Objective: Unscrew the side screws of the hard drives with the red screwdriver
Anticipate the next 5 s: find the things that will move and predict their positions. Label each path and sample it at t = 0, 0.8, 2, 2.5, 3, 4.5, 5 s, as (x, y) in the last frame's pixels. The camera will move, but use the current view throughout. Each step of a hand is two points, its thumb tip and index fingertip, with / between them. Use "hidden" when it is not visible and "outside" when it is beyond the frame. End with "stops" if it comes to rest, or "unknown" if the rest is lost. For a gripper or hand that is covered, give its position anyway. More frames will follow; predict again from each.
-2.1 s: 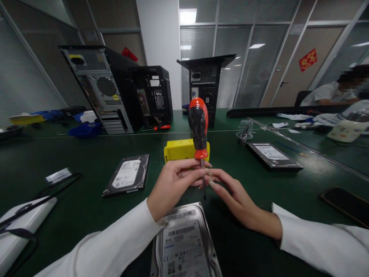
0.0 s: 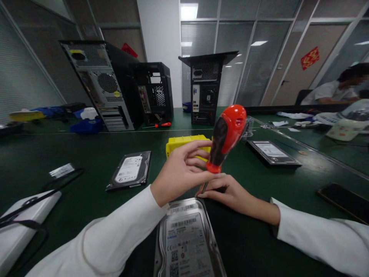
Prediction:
large red and black screwdriver: (220, 148) (204, 143) (199, 142) (193, 143) (199, 142) (189, 143) (193, 142)
left hand: (223, 178)/(215, 145) (217, 159)/(215, 137) (213, 158)/(204, 122) (207, 150)/(205, 123) (215, 154)/(210, 137) (207, 144)/(202, 124) (211, 147)/(201, 130)

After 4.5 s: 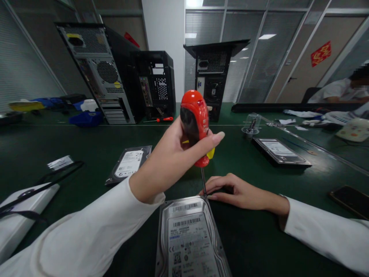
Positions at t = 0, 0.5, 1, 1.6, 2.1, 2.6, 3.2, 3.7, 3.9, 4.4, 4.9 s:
large red and black screwdriver: (198, 136) (203, 135) (209, 135) (207, 135) (210, 134) (213, 135) (207, 135) (213, 136) (213, 137) (211, 135) (206, 135)
left hand: (221, 138)/(214, 115) (226, 141)/(212, 122) (222, 145)/(221, 118) (228, 149)/(219, 123) (221, 140)/(214, 116) (220, 147)/(217, 113) (229, 151)/(219, 117) (223, 150)/(221, 114) (225, 152)/(223, 115) (226, 149)/(221, 114) (221, 145)/(219, 111)

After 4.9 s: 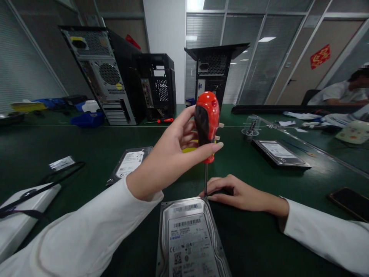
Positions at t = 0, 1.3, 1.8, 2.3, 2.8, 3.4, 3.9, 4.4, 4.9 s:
large red and black screwdriver: (207, 137) (214, 138) (211, 139) (207, 141) (203, 141) (216, 140) (210, 137) (204, 139) (211, 138)
left hand: (221, 147)/(219, 114) (229, 155)/(218, 84) (224, 158)/(213, 87) (233, 167)/(213, 89) (222, 145)/(220, 119) (230, 155)/(216, 117) (221, 145)/(222, 123) (227, 158)/(215, 130) (225, 158)/(217, 117)

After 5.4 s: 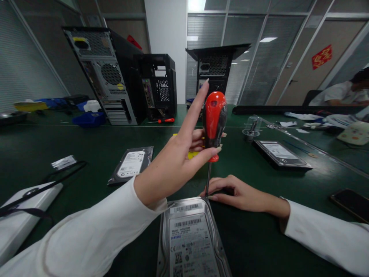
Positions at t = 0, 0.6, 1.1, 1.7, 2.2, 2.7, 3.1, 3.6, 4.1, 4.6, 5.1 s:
large red and black screwdriver: (213, 137) (206, 137) (203, 139) (202, 141) (212, 140) (206, 141) (201, 141) (202, 143) (218, 142) (215, 138) (219, 140)
left hand: (223, 153)/(205, 86) (227, 155)/(205, 91) (221, 148)/(211, 107) (219, 147)/(208, 124) (231, 153)/(223, 124) (219, 150)/(221, 121) (233, 142)/(221, 123) (226, 144)/(208, 113) (243, 148)/(216, 121) (227, 142)/(223, 121) (234, 148)/(228, 122)

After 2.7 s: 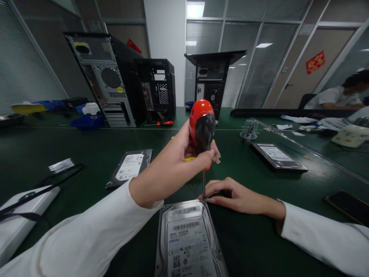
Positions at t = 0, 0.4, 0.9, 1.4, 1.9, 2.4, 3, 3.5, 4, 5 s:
large red and black screwdriver: (203, 144) (198, 145) (200, 146) (214, 146) (211, 142) (215, 144) (209, 146) (212, 146) (204, 146) (201, 147)
left hand: (216, 153)/(218, 125) (228, 146)/(218, 127) (222, 147)/(205, 118) (237, 151)/(213, 125) (223, 145)/(219, 125) (229, 152)/(224, 127) (231, 162)/(222, 134) (227, 165)/(215, 117) (220, 164)/(220, 140) (235, 168)/(215, 142)

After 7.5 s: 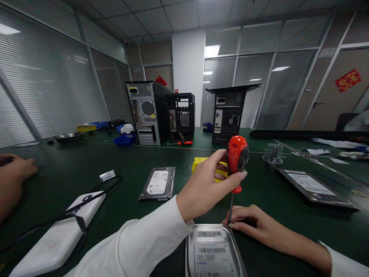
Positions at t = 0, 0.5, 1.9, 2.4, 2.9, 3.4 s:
large red and black screwdriver: (236, 168) (231, 169) (233, 168) (227, 168) (229, 170) (234, 169)
left hand: (249, 175)/(244, 158) (244, 179)/(239, 153) (244, 168)/(236, 151) (242, 175)/(235, 154) (250, 177)/(234, 149) (244, 176)/(232, 142)

